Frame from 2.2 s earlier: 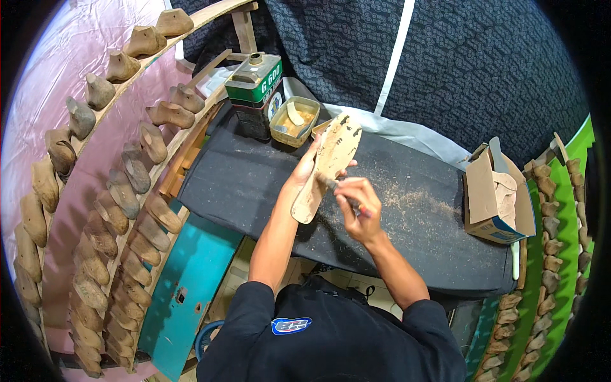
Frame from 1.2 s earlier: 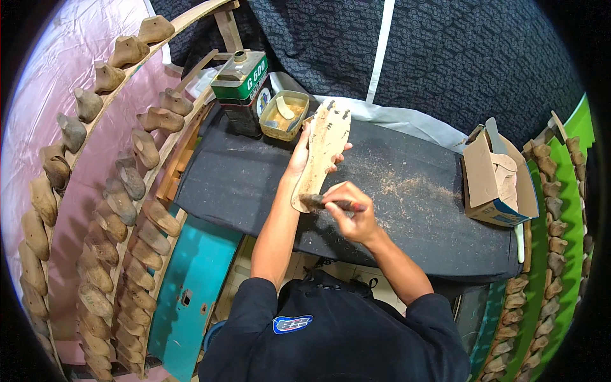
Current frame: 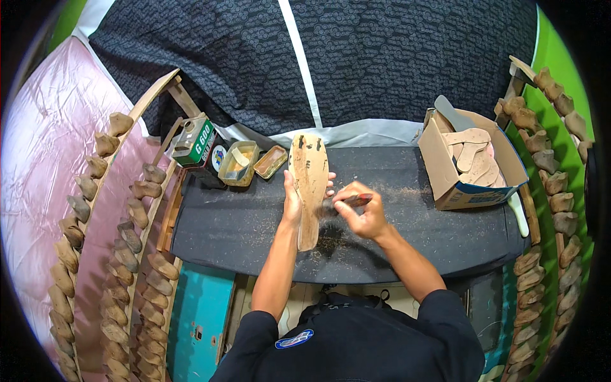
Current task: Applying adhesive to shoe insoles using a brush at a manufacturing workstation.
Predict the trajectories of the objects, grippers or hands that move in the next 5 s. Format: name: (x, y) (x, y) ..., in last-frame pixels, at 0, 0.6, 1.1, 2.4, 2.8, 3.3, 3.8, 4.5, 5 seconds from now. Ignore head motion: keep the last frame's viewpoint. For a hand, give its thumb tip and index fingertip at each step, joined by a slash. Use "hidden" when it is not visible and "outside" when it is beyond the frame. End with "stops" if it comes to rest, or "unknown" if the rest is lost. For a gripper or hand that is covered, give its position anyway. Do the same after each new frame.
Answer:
tan insole with dark marks: (308, 189) (331, 209) (334, 227) (343, 218) (338, 214) (336, 212) (342, 210) (338, 207) (332, 211)
glue brush with red-tipped handle: (346, 202) (364, 202) (371, 212) (372, 180) (374, 181) (373, 188) (379, 182) (372, 190) (372, 206)
left hand: (281, 171)/(323, 165) (304, 190)/(335, 180) (309, 209)/(342, 198) (323, 203)/(350, 195) (312, 196)/(345, 190) (314, 194)/(345, 189) (319, 191)/(349, 184) (311, 185)/(342, 177) (303, 192)/(337, 180)
right hand: (336, 205)/(337, 201) (357, 202)/(358, 200) (363, 214)/(364, 208) (368, 179)/(369, 175) (365, 184)/(366, 178) (371, 186)/(371, 182) (376, 181)/(377, 179) (368, 190)/(368, 187) (365, 206)/(364, 203)

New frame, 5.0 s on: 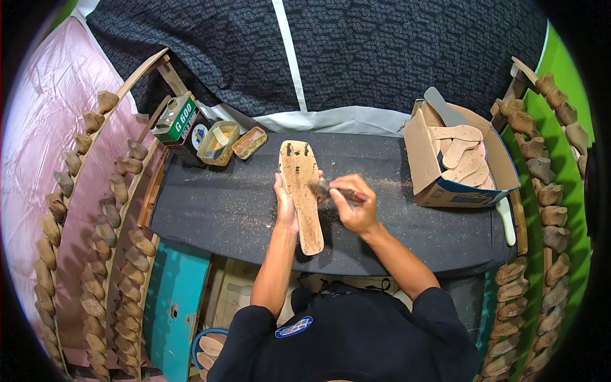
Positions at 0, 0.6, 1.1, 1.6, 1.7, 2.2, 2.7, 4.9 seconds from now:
tan insole with dark marks: (303, 196) (258, 196) (204, 191) (192, 196) (191, 196) (196, 207) (196, 268) (209, 355)
glue brush with red-tipped handle: (340, 193) (305, 221) (259, 146) (258, 137) (255, 135) (248, 140) stops
left hand: (273, 174)/(310, 165) (245, 183)/(274, 170) (207, 188)/(233, 171) (203, 192)/(226, 179) (204, 192)/(227, 179) (207, 201)/(231, 187) (204, 250)/(223, 227) (232, 347)/(212, 343)
right hand: (333, 193)/(332, 190) (302, 221)/(301, 218) (262, 148)/(260, 142) (262, 141)/(257, 136) (263, 147)/(256, 141) (252, 164)/(246, 148) (240, 241)/(235, 228) (240, 347)/(227, 339)

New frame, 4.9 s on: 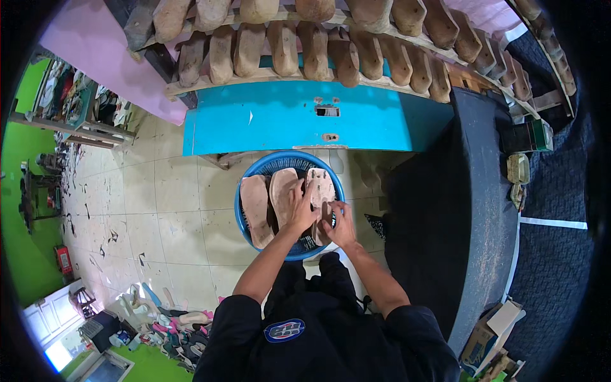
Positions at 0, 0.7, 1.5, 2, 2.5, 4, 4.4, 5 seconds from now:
tan insole with dark marks: (321, 202) (313, 202) (295, 176) stops
plain tan insole with white edge: hidden hidden hidden hidden hidden (490, 340) (499, 349) (513, 330)
left hand: (317, 208)/(311, 181) (310, 212)/(310, 179) (450, 263)/(467, 246) (480, 317)/(495, 312) (492, 337)/(494, 339) (489, 336)/(487, 333) stops
right hand: (327, 220)/(332, 202) (332, 241)/(337, 224) (441, 311)/(443, 307) (459, 351)/(461, 350) (494, 346)/(497, 344) (490, 335)/(491, 338) (495, 341)/(495, 349) (502, 337)/(505, 336)

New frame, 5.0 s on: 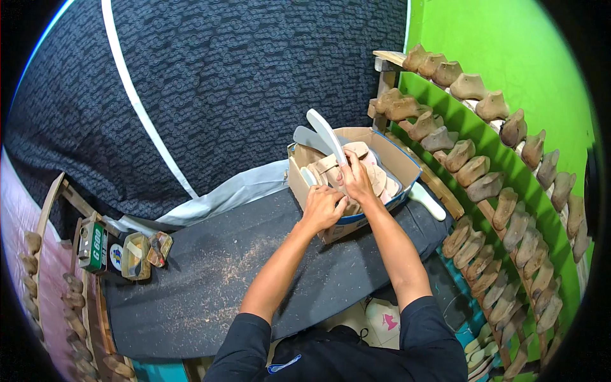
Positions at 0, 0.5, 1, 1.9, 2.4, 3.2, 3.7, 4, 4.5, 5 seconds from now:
glue brush with red-tipped handle: (158, 248) (158, 248) (158, 248) (158, 248) (164, 242) (166, 241) (167, 240) (167, 235) (152, 266) (147, 268)
plain tan insole with white edge: (330, 140) (331, 137) (206, 292) (155, 301) (153, 306) (165, 306) (170, 308) (168, 307) (164, 302) (167, 297)
left hand: (348, 200)/(342, 202) (310, 217)/(324, 201) (206, 284)/(209, 269) (141, 292)/(153, 282) (142, 298)/(152, 289) (155, 297)/(165, 290) (159, 299)/(170, 291) (152, 297)/(168, 290) (144, 293)/(162, 281) (151, 290)/(171, 281)
right hand: (346, 162)/(345, 151) (334, 175)/(342, 153) (237, 318)/(223, 294) (184, 262)/(173, 251) (182, 249)/(167, 246) (175, 241)/(169, 237) (175, 239)/(171, 235) (175, 235)/(172, 231) (162, 260)/(160, 256) (156, 262)/(156, 261)

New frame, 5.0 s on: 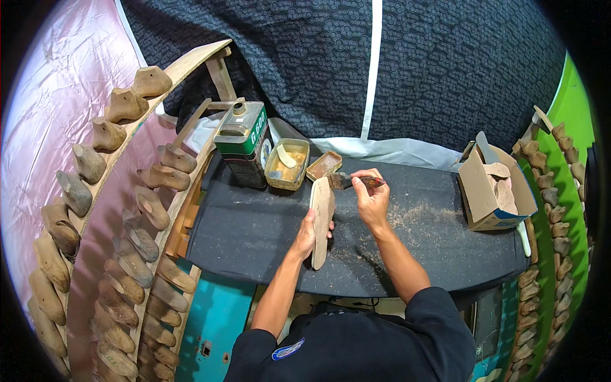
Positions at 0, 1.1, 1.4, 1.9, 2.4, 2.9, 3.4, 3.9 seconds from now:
glue brush with red-tipped handle: (355, 180) (388, 192) (377, 211) (389, 196) (397, 195) (366, 234) (384, 235) (387, 232)
plain tan insole with white edge: (321, 221) (353, 214) (349, 213) (352, 211) (351, 216) (342, 216) (351, 221) (355, 224)
left hand: (309, 207)/(329, 205) (343, 200)/(362, 207) (331, 193)/(358, 197) (336, 192)/(363, 201) (336, 191)/(363, 198) (322, 190)/(354, 193) (334, 188)/(366, 194) (341, 191)/(369, 197)
right hand: (355, 179)/(354, 178) (381, 198)/(382, 192) (370, 217)/(370, 213) (382, 201)/(384, 196) (389, 196)/(389, 193) (364, 231)/(364, 229) (379, 228)/(379, 227) (380, 227)/(380, 227)

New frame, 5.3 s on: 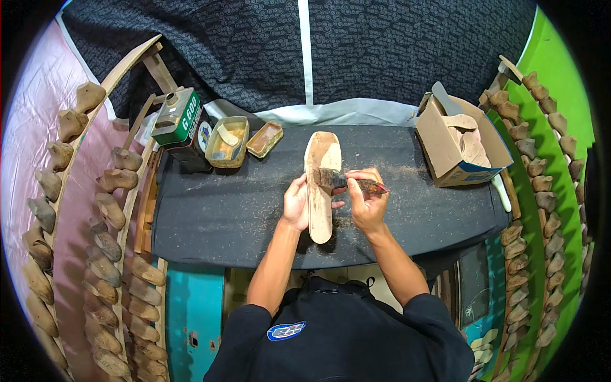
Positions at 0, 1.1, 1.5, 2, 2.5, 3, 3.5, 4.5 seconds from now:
glue brush with red-tipped handle: (351, 182) (364, 227) (390, 191) (371, 235) (375, 229) (386, 197) (379, 232) (379, 220)
plain tan insole with white edge: (322, 185) (331, 185) (346, 190) (333, 192) (346, 182) (350, 186) (333, 190) (343, 204)
left hand: (304, 172)/(330, 164) (315, 176)/(330, 168) (334, 181)/(347, 174) (317, 185)/(326, 172) (331, 175)/(338, 162) (333, 180)/(340, 166) (317, 192)/(316, 172) (325, 205)/(336, 185)
right hand: (351, 180)/(350, 176) (361, 229)/(361, 226) (388, 190)/(386, 189) (367, 238)/(369, 235) (367, 227)/(370, 225) (380, 201)/(379, 200) (377, 230)/(376, 231) (377, 215)/(377, 215)

